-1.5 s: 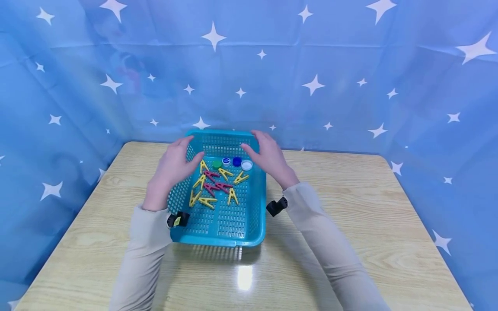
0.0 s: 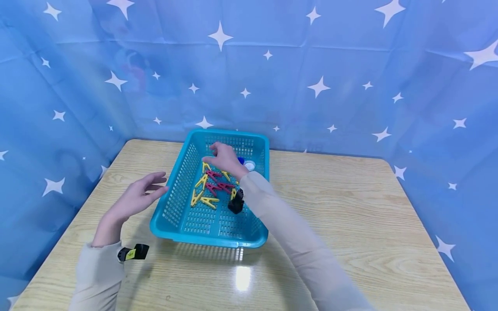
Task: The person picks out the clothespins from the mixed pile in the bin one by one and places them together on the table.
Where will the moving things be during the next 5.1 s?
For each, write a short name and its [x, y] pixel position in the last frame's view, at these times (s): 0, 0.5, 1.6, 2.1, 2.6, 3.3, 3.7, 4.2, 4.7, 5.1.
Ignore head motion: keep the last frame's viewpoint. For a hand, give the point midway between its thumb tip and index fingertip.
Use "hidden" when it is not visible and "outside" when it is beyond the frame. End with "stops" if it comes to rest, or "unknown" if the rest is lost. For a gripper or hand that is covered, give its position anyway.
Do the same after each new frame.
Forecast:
yellow clothespin: [205, 167] [205, 167] [205, 167] [203, 161] [203, 163] [205, 154] [206, 145] [213, 136] [224, 132] [241, 133]
right hand: [211, 154] [207, 157] [207, 162] [208, 167] [211, 170] [215, 159] [212, 147] [218, 138] [230, 135] [247, 137]

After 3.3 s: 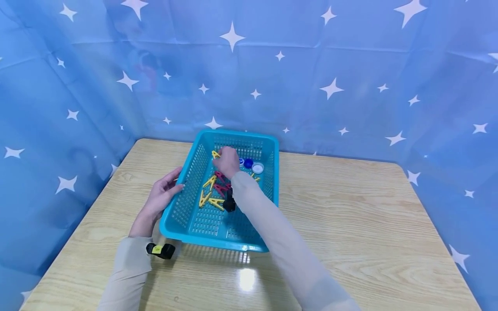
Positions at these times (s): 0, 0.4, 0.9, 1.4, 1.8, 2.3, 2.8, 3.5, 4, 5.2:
yellow clothespin: [216, 155] [217, 147] [224, 138] [236, 134] [253, 136] [274, 140] [296, 148] [304, 169] [300, 177] [297, 183]
right hand: [224, 160] [222, 148] [227, 139] [240, 137] [257, 139] [277, 143] [300, 152] [308, 171] [305, 180] [301, 186]

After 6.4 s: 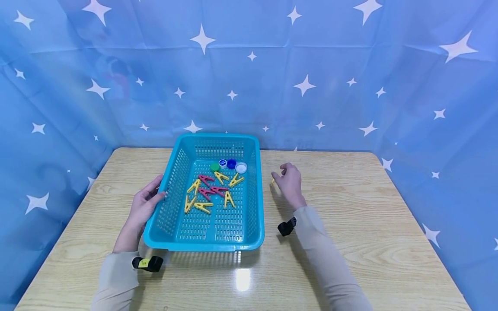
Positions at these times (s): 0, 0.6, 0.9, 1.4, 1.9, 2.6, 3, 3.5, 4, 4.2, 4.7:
right hand: [282, 170] [277, 156] [270, 148] [260, 140] [246, 140] [230, 150] [225, 157] [223, 167] [225, 175] [227, 175] [227, 180]

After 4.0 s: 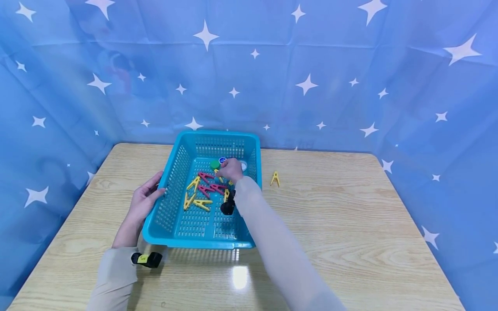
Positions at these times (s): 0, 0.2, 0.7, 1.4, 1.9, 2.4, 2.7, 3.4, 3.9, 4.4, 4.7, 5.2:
yellow clothespin: [219, 175] [218, 174] [218, 173] [217, 169] [218, 159] [223, 151] [229, 148] [255, 144] [281, 154] [291, 165] [292, 171] [292, 176]
right hand: [226, 173] [227, 173] [227, 178] [227, 174] [226, 164] [230, 153] [236, 151] [262, 148] [287, 158] [297, 169] [299, 174] [298, 179]

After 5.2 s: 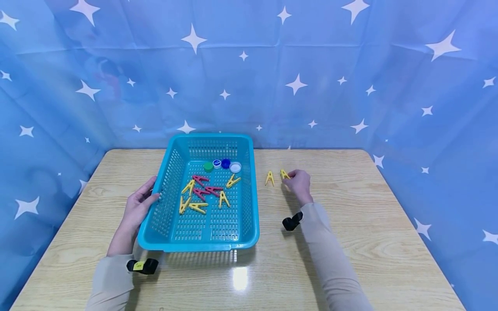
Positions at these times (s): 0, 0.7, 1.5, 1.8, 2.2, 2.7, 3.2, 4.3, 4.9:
right hand: [292, 178] [288, 183] [285, 159] [276, 153] [264, 146] [247, 140] [226, 145] [204, 162] [204, 172]

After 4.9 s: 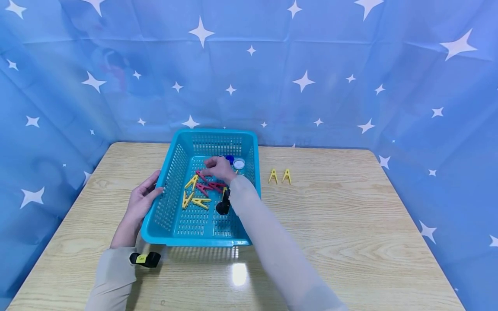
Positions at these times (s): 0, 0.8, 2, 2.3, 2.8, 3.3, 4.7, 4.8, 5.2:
red clothespin: [202, 175] [200, 174] [200, 167] [201, 160] [208, 149] [222, 140] [281, 148] [285, 150] [297, 160]
right hand: [208, 168] [207, 176] [210, 173] [208, 165] [216, 153] [229, 144] [287, 152] [292, 154] [304, 164]

